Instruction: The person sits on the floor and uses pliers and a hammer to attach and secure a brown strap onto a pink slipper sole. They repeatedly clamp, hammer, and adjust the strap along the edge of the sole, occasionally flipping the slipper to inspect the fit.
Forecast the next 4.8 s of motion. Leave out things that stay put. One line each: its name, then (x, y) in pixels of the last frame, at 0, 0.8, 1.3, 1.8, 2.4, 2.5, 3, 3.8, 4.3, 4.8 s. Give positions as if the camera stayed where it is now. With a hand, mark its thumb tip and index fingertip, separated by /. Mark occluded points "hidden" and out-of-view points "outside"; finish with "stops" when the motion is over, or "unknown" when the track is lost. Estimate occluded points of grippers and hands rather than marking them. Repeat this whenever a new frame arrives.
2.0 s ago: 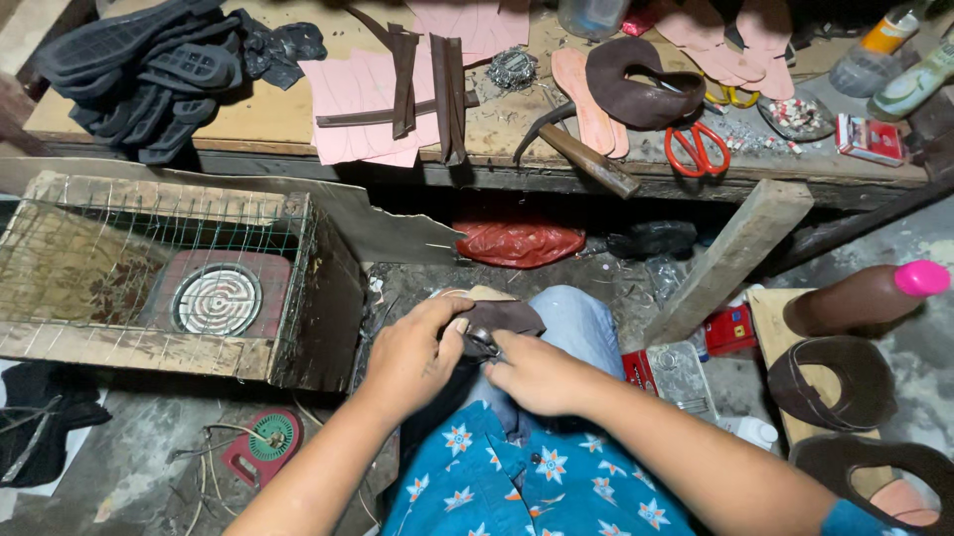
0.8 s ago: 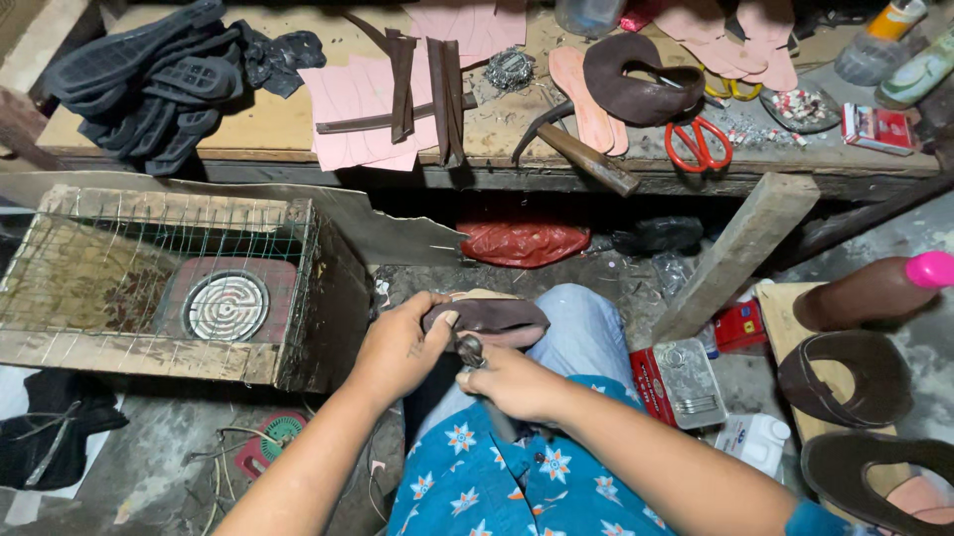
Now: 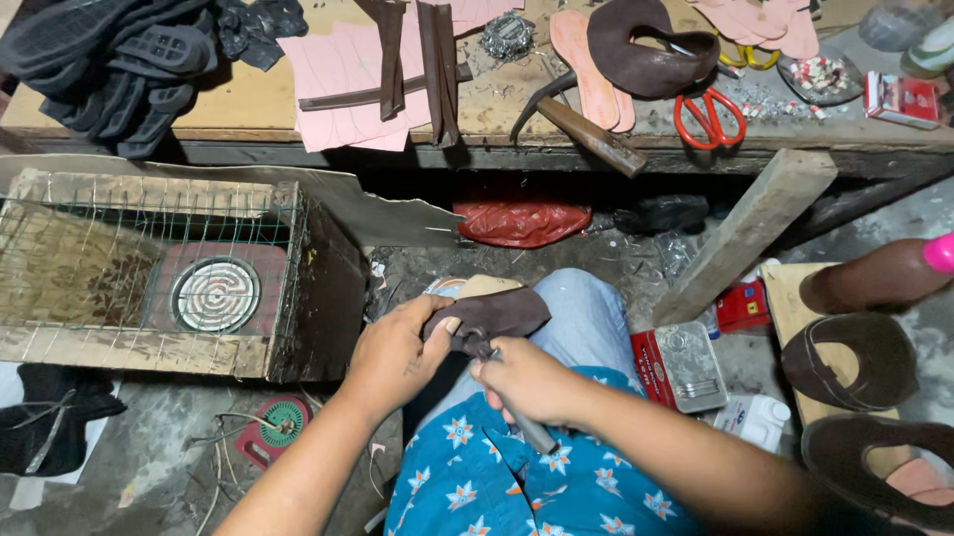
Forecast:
brown slipper with pink sole on a last: (486, 313) (479, 310) (477, 310) (474, 311) (496, 364) (501, 357) (508, 333) (513, 351) (526, 351) (529, 318)
grey-handled pliers: (507, 393) (477, 382) (444, 388) (515, 379) (514, 183) (499, 133) (477, 105) stops
wooden-handled hammer: (580, 130) (580, 130) (580, 130) (580, 130) (580, 130) (580, 130) (584, 126) (674, 300) (562, 303) (703, 339)
left hand: (452, 322)/(446, 303) (446, 323)/(416, 325) (452, 312)/(414, 319) (442, 315)/(402, 305) (467, 321)/(458, 289) (483, 312)/(479, 285) (464, 252)/(507, 260) (468, 254)/(510, 263) (487, 256)/(522, 264) (545, 313)/(545, 292)
right hand: (476, 367)/(482, 378) (463, 357)/(445, 368) (437, 364)/(421, 372) (501, 350)/(490, 351) (503, 203)/(519, 147) (492, 153)/(508, 108) (526, 120)/(538, 100) (596, 329)/(597, 311) (569, 330)/(578, 318) (675, 373)/(678, 347)

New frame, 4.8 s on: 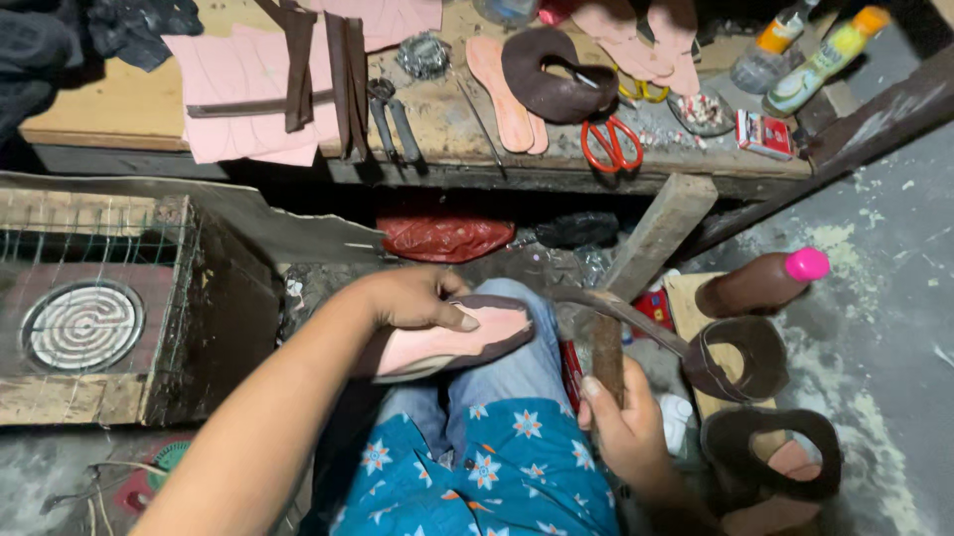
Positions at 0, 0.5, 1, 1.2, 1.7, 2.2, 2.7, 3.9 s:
brown slipper with pink sole on a last: (447, 337) (447, 332) (449, 332) (446, 334) (444, 336) (444, 342) (456, 342) (330, 349)
wooden-handled hammer: (608, 350) (550, 381) (598, 369) (561, 376) (661, 373) (569, 377) (695, 382) (439, 300)
left hand: (463, 331)/(463, 309) (456, 317)/(449, 316) (453, 319)/(446, 323) (453, 320)/(448, 325) (450, 323)/(448, 328) (446, 331)/(438, 330) (455, 340)/(443, 325) (335, 349)/(325, 303)
right hand: (585, 383)/(588, 358) (556, 404)/(572, 388) (579, 397)/(586, 381) (558, 400)/(578, 383) (605, 392)/(609, 379) (566, 397)/(585, 380) (588, 384)/(606, 366) (470, 331)/(464, 267)

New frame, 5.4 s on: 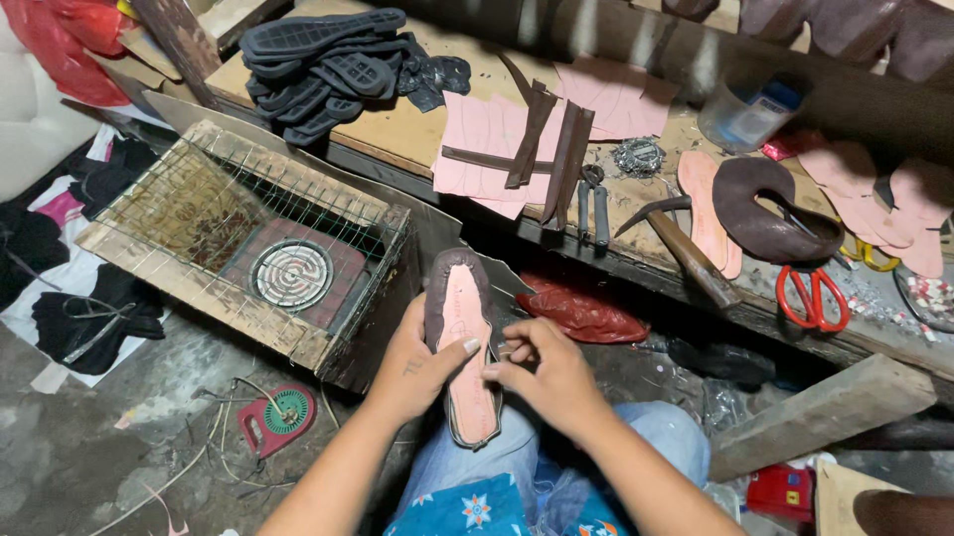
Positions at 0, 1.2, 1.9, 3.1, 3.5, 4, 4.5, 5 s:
brown slipper with pink sole on a last: (464, 345) (498, 362) (490, 427) (498, 449) (491, 438) (509, 445) stops
left hand: (471, 346)/(453, 296) (432, 366)/(435, 379) (482, 400)/(497, 359) (489, 377)/(496, 321) (483, 363)/(481, 321) (506, 364)/(506, 334) (503, 350)/(502, 347) (503, 346)/(495, 355)
right hand: (511, 358)/(523, 332) (484, 395)/(502, 328) (543, 372)/(536, 324) (514, 366)/(494, 363) (525, 437)/(517, 439) (525, 345)/(515, 331) (525, 338)/(520, 337) (523, 337)/(525, 340)

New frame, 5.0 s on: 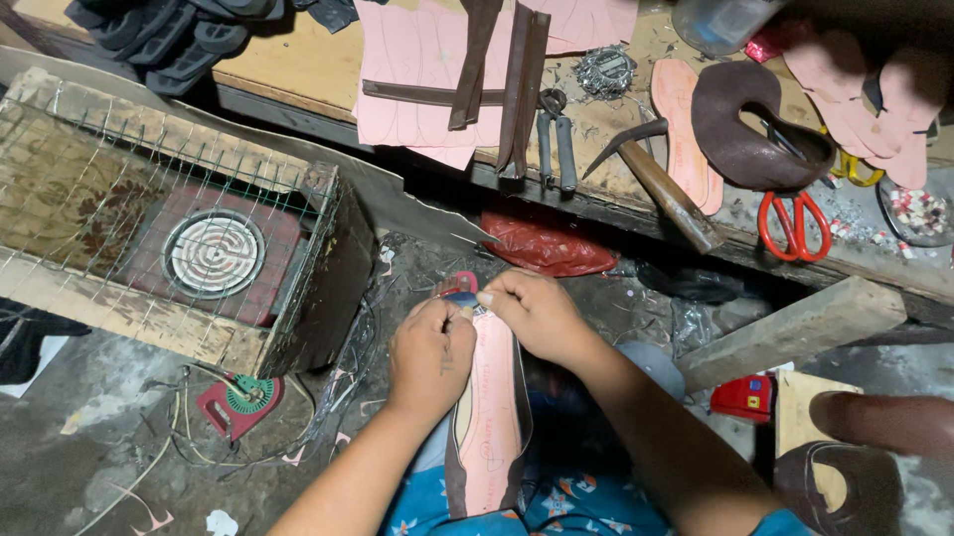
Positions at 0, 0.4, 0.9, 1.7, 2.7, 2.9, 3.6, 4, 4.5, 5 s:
brown slipper with pink sole on a last: (486, 414) (479, 410) (409, 408) (437, 379) (166, 366) (181, 316) (189, 274) (189, 271) (195, 269) (200, 269)
wooden-handled hammer: (662, 188) (662, 188) (654, 175) (714, 134) (693, 116) (695, 122) (707, 158) stops
thin metal awl rod: hidden hidden hidden (643, 143) (643, 143) (643, 143) (646, 148) (576, 160) (472, 261) (448, 309)
left hand: (464, 316)/(456, 326) (431, 304)/(467, 300) (336, 322)/(390, 333) (379, 392)/(451, 362) (208, 384)/(124, 371) (218, 345)/(142, 324) (192, 293)/(157, 290) (194, 294)/(162, 292) (199, 291)/(150, 289) (203, 287)/(149, 287)
right hand: (486, 298)/(489, 300) (482, 311)/(473, 307) (642, 193)/(667, 169) (700, 150)/(722, 125) (640, 160)/(669, 146) (640, 160)/(670, 144) (663, 149)/(683, 157) (607, 183)/(619, 176) (516, 277)/(521, 272) (483, 316)/(484, 305)

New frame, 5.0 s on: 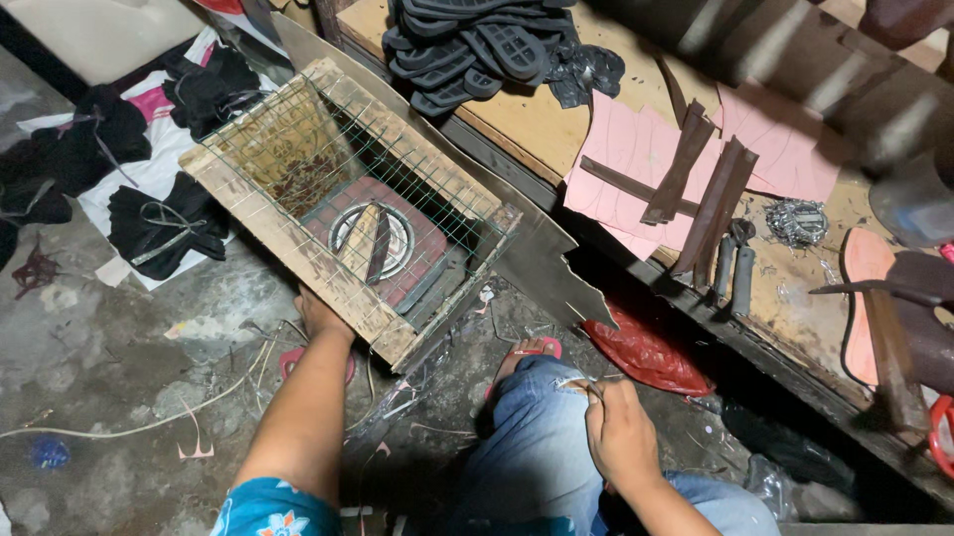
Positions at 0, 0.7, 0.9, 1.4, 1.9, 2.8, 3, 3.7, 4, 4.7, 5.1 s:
brown slipper with pink sole on a last: (361, 256) (349, 259) (304, 340) (469, 385) (560, 367) (624, 437) (638, 448) (643, 436) (630, 430) (655, 443) (622, 424)
thin metal awl rod: (586, 386) (587, 390) (587, 391) (578, 391) (616, 425) (666, 478) outside outside outside (670, 510) (751, 377)
left hand: (359, 272)/(316, 254) (359, 279)/(323, 267) (316, 323)/(305, 314) (412, 339)/(462, 318) (524, 268)/(566, 275) (650, 342)/(650, 364) (668, 368)/(658, 388) (656, 476)/(654, 357) (649, 460)/(660, 355) (659, 478)/(669, 369) (639, 443)/(635, 335)
right hand: (593, 400)/(597, 391) (594, 397)/(600, 390) (593, 396)/(601, 390) (569, 396)/(559, 386) (612, 435)/(606, 405) (645, 464)/(627, 464) (680, 495)/(661, 500) (683, 504)/(647, 475) (651, 499)/(619, 494) (656, 513)/(637, 525) (732, 398)/(744, 376)

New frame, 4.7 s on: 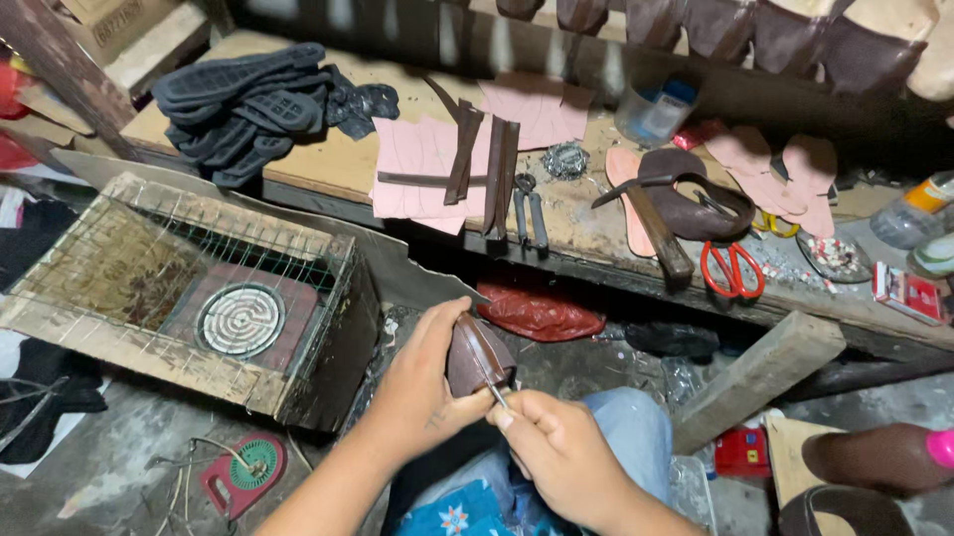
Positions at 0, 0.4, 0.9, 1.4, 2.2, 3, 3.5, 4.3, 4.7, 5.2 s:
brown slipper with pink sole on a last: (475, 360) (449, 359) (450, 354) (472, 375) (477, 444) (469, 323) (516, 369) (509, 330) (584, 351) (567, 399)
grey-handled pliers: (528, 211) (528, 211) (528, 211) (528, 211) (529, 212) (573, 329) (569, 441) (552, 364) (618, 419) (622, 502)
thin metal awl rod: (504, 405) (569, 288) (577, 219) stops
left hand: (493, 387)/(461, 299) (468, 367)/(432, 286) (465, 381)/(438, 294) (487, 418)/(464, 320) (511, 496)/(468, 402) (492, 342)/(447, 250) (525, 397)/(505, 308) (523, 342)/(496, 266) (602, 373)/(608, 308) (622, 430)/(637, 385)
right hand: (499, 414)/(495, 433) (563, 309)/(570, 290) (561, 233)/(564, 211) (488, 413)/(491, 394) (523, 228)/(543, 220) (570, 363)/(538, 321) (577, 503)/(539, 438) (545, 383)/(550, 359) (605, 422)/(596, 407) (624, 507)/(603, 481)

